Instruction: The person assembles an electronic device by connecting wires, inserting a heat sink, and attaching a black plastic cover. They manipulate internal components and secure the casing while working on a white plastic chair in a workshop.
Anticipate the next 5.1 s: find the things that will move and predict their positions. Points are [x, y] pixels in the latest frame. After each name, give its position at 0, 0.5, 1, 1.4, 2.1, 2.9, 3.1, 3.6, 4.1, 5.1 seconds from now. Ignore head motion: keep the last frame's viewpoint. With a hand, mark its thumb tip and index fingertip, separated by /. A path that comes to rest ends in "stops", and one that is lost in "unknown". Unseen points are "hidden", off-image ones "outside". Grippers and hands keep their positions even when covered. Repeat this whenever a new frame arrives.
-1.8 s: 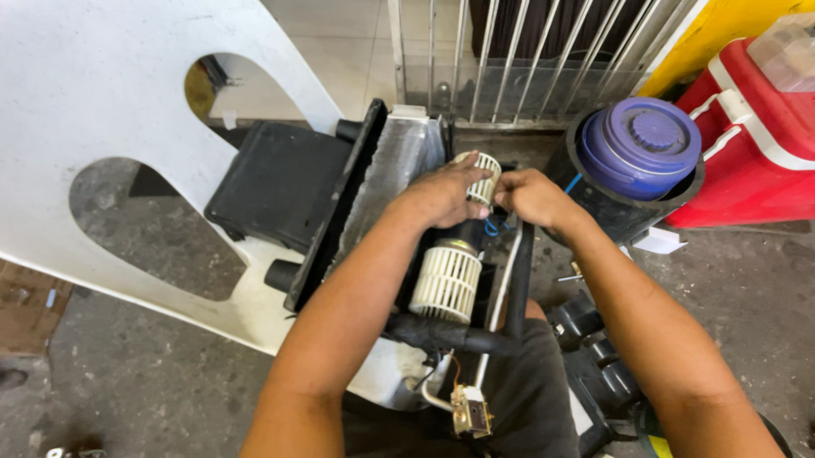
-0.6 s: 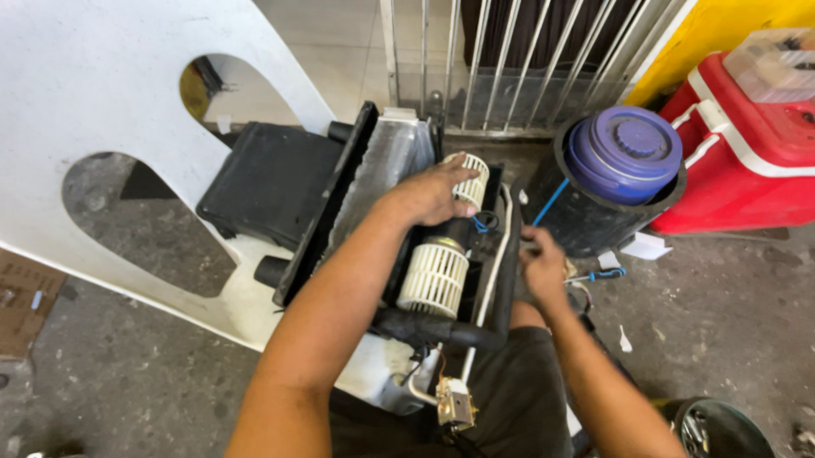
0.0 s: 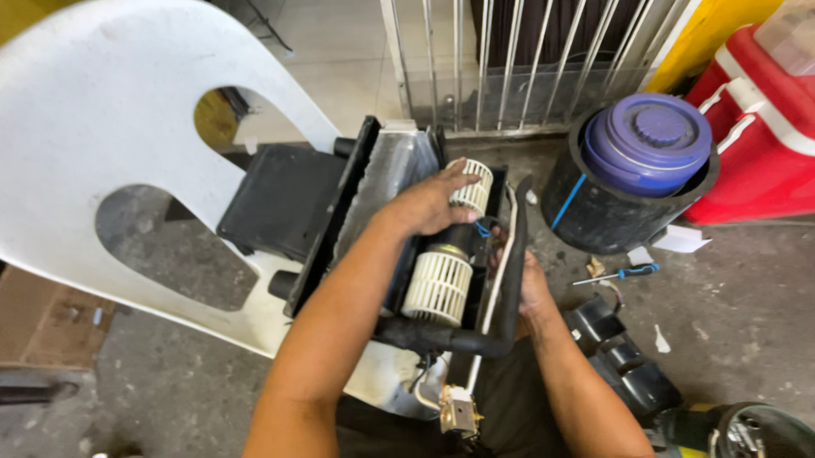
right hand: [502, 251]/[494, 234] [488, 253]/[494, 254] [505, 251]/[509, 235] [526, 255]/[529, 245] [493, 270]/[490, 268] [508, 247]/[499, 251] [512, 247]/[505, 243] [503, 265]/[494, 262] [497, 264]/[491, 255] [504, 238]/[497, 239]

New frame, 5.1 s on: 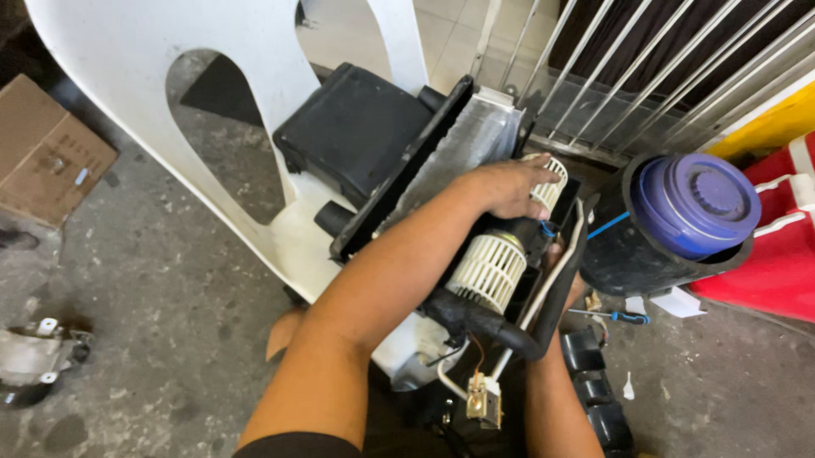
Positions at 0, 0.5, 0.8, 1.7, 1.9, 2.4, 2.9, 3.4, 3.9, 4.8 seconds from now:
left hand: [542, 218]/[558, 177] [545, 214]/[561, 172] [545, 213]/[561, 171] [545, 215]/[560, 172] [547, 213]/[560, 173] [545, 218]/[563, 180] [546, 250]/[564, 239] [545, 251]/[562, 248] stops
right hand: [560, 251]/[551, 250] [560, 241]/[555, 237] [563, 255]/[557, 242] [559, 244]/[558, 236] [559, 244]/[555, 238] [563, 265]/[555, 268] [567, 268]/[550, 257] [550, 255]/[545, 256] [554, 255]/[552, 243] [558, 256]/[549, 260]

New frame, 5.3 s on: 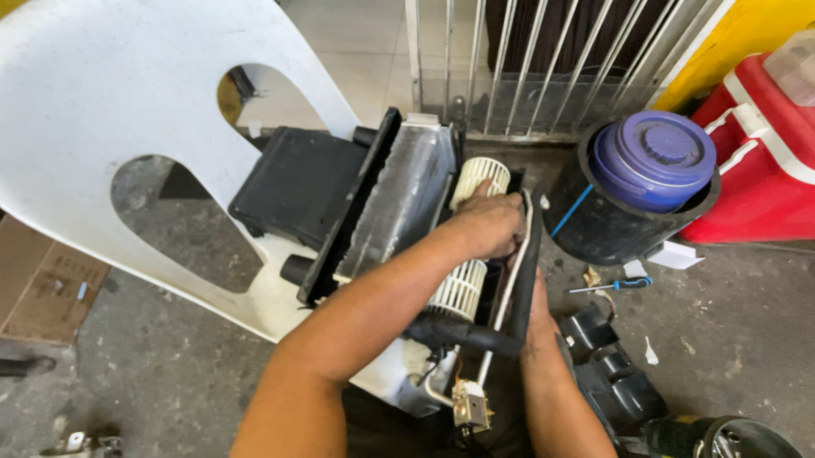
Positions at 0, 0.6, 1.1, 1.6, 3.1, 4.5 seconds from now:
blue motor wires: hidden hidden hidden hidden [514, 218] [502, 231]
left hand: [506, 249]/[517, 242] [510, 248]/[512, 240] [503, 251]/[513, 245] [500, 253]/[509, 245] [496, 246]/[514, 212] [492, 224]/[495, 218]
right hand: [520, 258]/[515, 268] [529, 260]/[513, 269] [517, 260]/[513, 266] [510, 260]/[505, 266] [527, 216]/[525, 215] [500, 257]/[502, 233]

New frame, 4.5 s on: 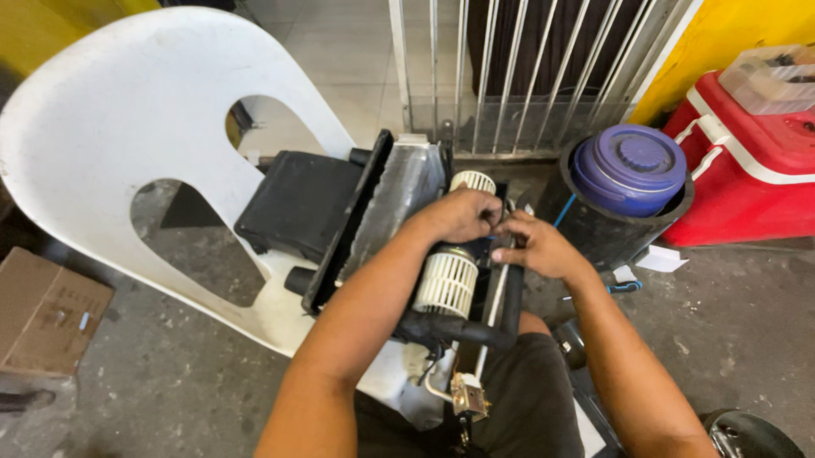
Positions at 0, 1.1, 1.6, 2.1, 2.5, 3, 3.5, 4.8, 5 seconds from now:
left hand: [487, 228]/[490, 223] [498, 230]/[489, 218] [494, 229]/[489, 217] [492, 226]/[487, 217] [490, 223]/[488, 215] [491, 225]/[487, 216] [492, 222]/[487, 216] [482, 239]/[494, 215] [470, 239]/[481, 216]
right hand: [497, 258]/[497, 236] [492, 242]/[489, 222] [496, 234]/[504, 225] [500, 231]/[502, 230] [508, 222]/[501, 224] [493, 260]/[496, 244] [500, 259]/[502, 235] [638, 322]/[629, 330] [714, 388]/[711, 391]

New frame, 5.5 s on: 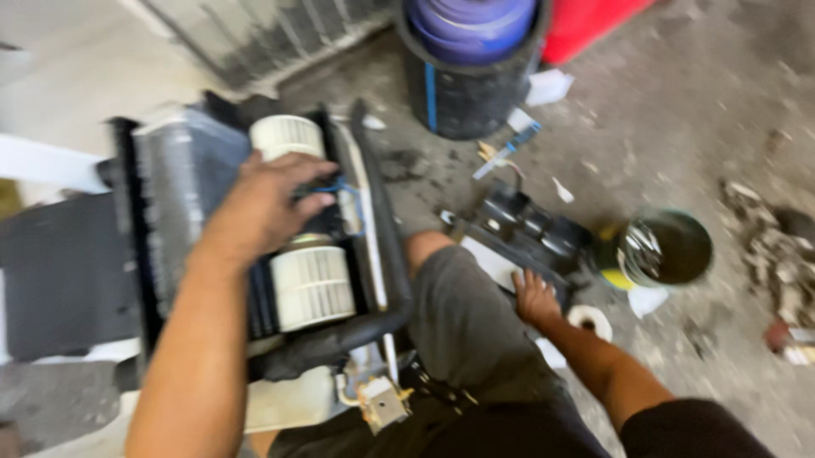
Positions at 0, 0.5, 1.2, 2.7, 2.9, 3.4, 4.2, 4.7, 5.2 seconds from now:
black plastic blower cover: [522, 248] [505, 269] hidden [262, 303] [237, 283] [274, 272] [291, 269] [308, 266] [301, 277]
blower motor with two white fan wheels: [301, 223] [327, 219] [310, 260] hidden hidden hidden hidden hidden hidden
blue motor wires: [341, 193] [376, 198] [354, 238] hidden hidden hidden hidden hidden hidden
left hand: [326, 205]/[330, 171] [355, 205]/[363, 174] [338, 181]/[326, 141] [119, 410]/[144, 364] [82, 425]/[109, 377] [117, 398]/[153, 355] [132, 377]/[166, 338] [153, 357]/[190, 326] [160, 355]/[194, 328]
right hand: [518, 292]/[515, 265] [541, 267]/[544, 261] [645, 216]/[622, 169] [368, 324]/[370, 334] [388, 252]/[370, 235] [384, 220]/[369, 205] [386, 195]/[375, 198] [394, 193]/[388, 194] [388, 207]/[384, 197]

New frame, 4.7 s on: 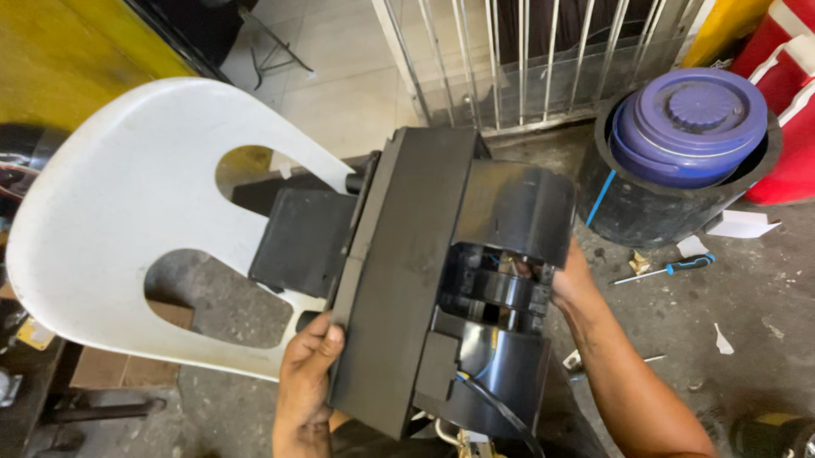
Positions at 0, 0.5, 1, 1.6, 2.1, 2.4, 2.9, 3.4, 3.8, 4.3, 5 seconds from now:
black plastic blower cover: [448, 286] [440, 294] [436, 296] [437, 294] [434, 294] [422, 293] [419, 289] [422, 296] [424, 287] [429, 285] [435, 289]
blue motor wires: hidden hidden [489, 263] [493, 263] [492, 262] [489, 262] [483, 261] [478, 261] [469, 252] [480, 259] hidden
left hand: [336, 330]/[357, 314] [338, 330]/[359, 317] [335, 324]/[357, 313] [337, 325]/[358, 314] [334, 322]/[355, 313] [321, 321]/[344, 315] [313, 321]/[334, 323] [323, 324]/[345, 321] [324, 324]/[341, 312] [327, 318]/[313, 297] [495, 255]/[480, 251]
right hand: [530, 237]/[525, 237] [522, 248]/[519, 239] [520, 255]/[518, 248] [544, 269]/[522, 266] [540, 268]/[521, 255] [528, 262]/[512, 243] [515, 265]/[497, 248] [508, 263]/[500, 246] [509, 263]/[497, 243] [506, 254]/[496, 243] [507, 257]/[495, 233]

